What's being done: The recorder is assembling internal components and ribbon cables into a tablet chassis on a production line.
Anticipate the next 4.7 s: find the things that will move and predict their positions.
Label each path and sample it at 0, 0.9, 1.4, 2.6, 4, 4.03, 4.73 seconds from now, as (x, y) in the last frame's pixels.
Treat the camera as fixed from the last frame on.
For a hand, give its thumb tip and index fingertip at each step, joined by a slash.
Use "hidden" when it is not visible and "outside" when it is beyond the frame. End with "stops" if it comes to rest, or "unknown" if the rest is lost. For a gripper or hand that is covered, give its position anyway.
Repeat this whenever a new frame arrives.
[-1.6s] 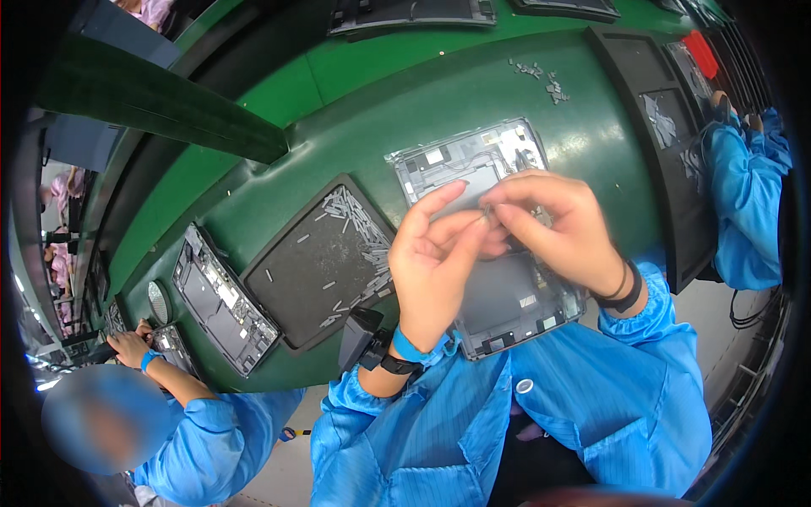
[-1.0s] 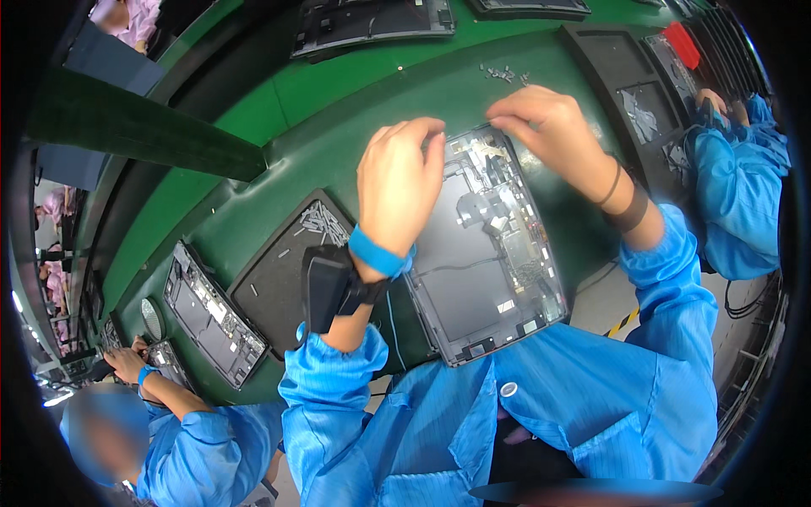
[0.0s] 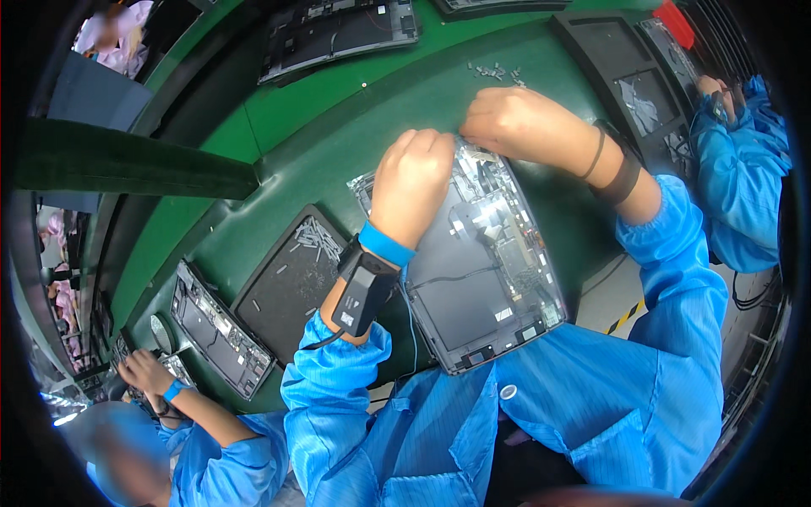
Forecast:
left hand: (449, 150)/(446, 143) (448, 148)/(442, 149) (447, 150)/(445, 138) (465, 187)/(465, 167) (453, 144)/(467, 126) (451, 144)/(466, 127) (405, 203)/(397, 160)
right hand: (478, 139)/(488, 136) (476, 139)/(487, 135) (479, 140)/(484, 134) (525, 205)/(512, 188) (506, 170)/(491, 161) (505, 171)/(491, 162) (541, 176)/(520, 141)

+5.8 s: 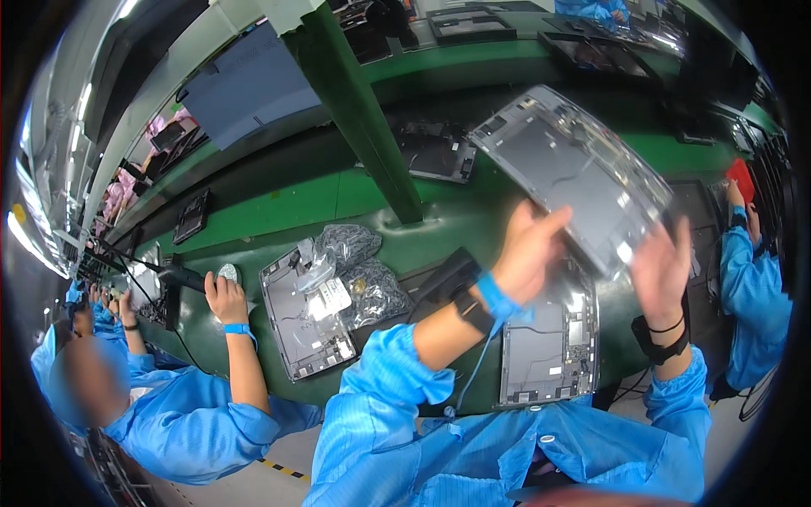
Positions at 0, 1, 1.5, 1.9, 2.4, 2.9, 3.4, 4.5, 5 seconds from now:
open gray tablet chassis: (573, 175) (524, 152) (497, 129) (520, 138) (574, 164) stops
open gray tablet chassis: hidden hidden (612, 154) (597, 138) (575, 291) (610, 325) (551, 326) (556, 321) (556, 321)
left hand: (567, 206)/(564, 195) (511, 153)/(509, 164) (503, 131)/(481, 146) (540, 145)/(529, 137) (524, 277)/(514, 247) (497, 390)/(487, 355) (505, 392)/(497, 352) (471, 314)/(471, 308) (466, 304)/(464, 300)

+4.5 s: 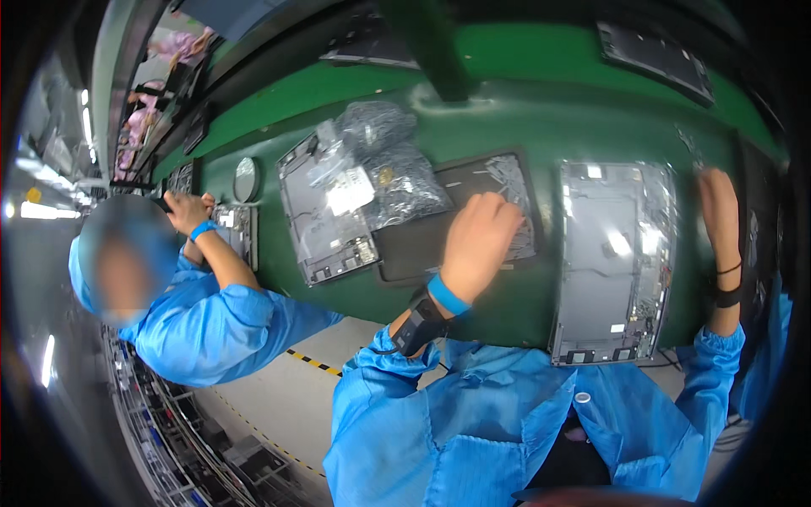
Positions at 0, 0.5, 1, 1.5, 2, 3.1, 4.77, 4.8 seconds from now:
left hand: (515, 224)/(516, 216) (510, 212)/(509, 206) (524, 213)/(532, 195) (594, 219)/(605, 211) (627, 191)/(630, 181) (635, 187)/(629, 169) (621, 184)/(620, 184) (622, 183)/(622, 185)
right hand: (704, 182)/(706, 178) (712, 210)/(710, 203) (689, 199)/(690, 197) (669, 186)/(677, 181) (674, 174)/(675, 174) (660, 170)/(660, 164) (670, 180)/(671, 168) (672, 183)/(673, 169)

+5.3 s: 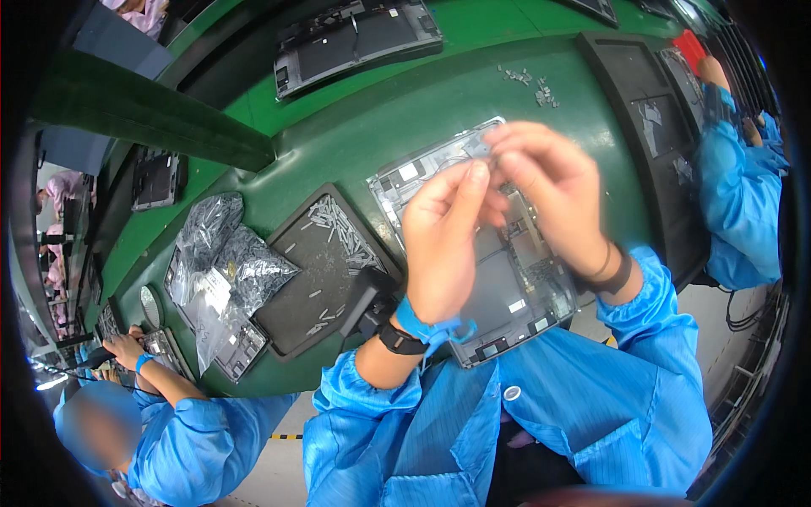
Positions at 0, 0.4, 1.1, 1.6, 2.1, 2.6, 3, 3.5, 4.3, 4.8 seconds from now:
left hand: (475, 170)/(491, 162) (495, 178)/(465, 148) (475, 160)/(463, 136) (463, 148)/(463, 135) (465, 143)/(462, 134) (494, 210)/(494, 193) (503, 213)/(499, 200) (501, 208)/(499, 200) (457, 140)/(460, 126) (462, 139)/(465, 130)
right hand: (507, 161)/(495, 148) (517, 120)/(509, 104) (492, 139)/(502, 138) (490, 137)/(500, 133) (495, 139)/(502, 133) (519, 210)/(526, 198) (516, 196)/(515, 193) (519, 209)/(518, 196) (512, 178)/(503, 162) (511, 181)/(500, 162)

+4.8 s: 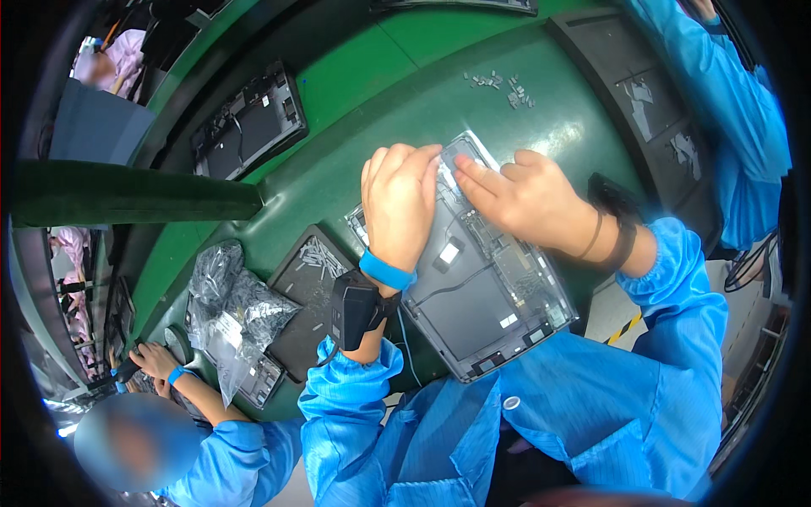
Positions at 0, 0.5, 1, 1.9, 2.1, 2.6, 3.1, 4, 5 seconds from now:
open gray tablet chassis: (465, 259) (465, 259) (459, 266) (465, 263) (454, 268) (385, 285) (353, 306) (347, 119) (300, 64)
open gray tablet chassis: (456, 4) (456, 4) (456, 4) (456, 4) (456, 4) (456, 4) (456, 4) outside (433, 181)
left hand: (434, 160)/(435, 150) (434, 162)/(440, 144) (420, 334)/(390, 288) (439, 316)/(404, 270) (429, 316)/(390, 277) (380, 325)/(362, 278) (364, 343)/(344, 307) (323, 144)/(326, 137) (367, 190)/(370, 158)
right hand: (490, 195)/(475, 179) (495, 203)/(471, 179) (509, 233)/(496, 182) (489, 172)/(477, 134) (489, 177)/(478, 127) (306, 68)/(318, 71) (262, 103)/(278, 97) outside (596, 184)/(569, 147)

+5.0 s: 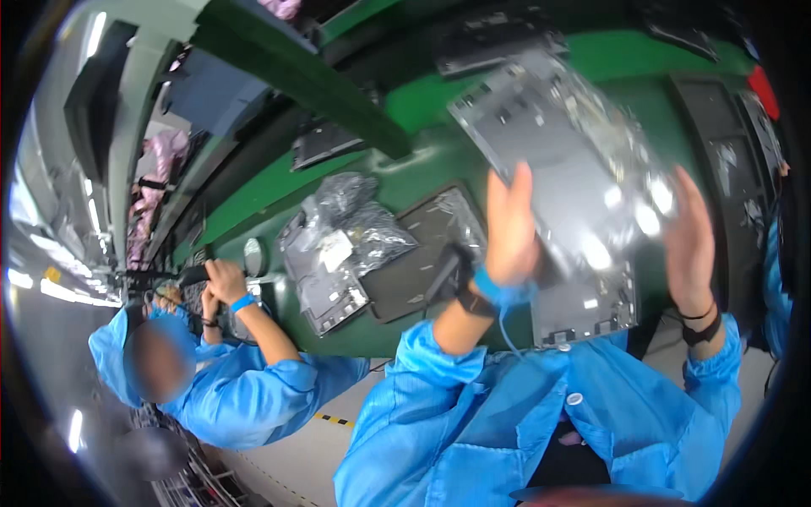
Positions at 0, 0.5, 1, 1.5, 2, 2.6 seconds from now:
open gray tablet chassis: (564, 165) (555, 250) stops
left hand: (519, 151)/(521, 133) (519, 276)/(513, 250) (491, 281)/(485, 254) (424, 266)/(426, 261) (421, 251)/(421, 245) (408, 226)/(406, 224)
right hand: (681, 201)/(664, 172) (613, 181)/(605, 161) (613, 241)/(600, 217) (634, 138)/(634, 132) (637, 129)/(636, 122) (599, 163)/(600, 161)

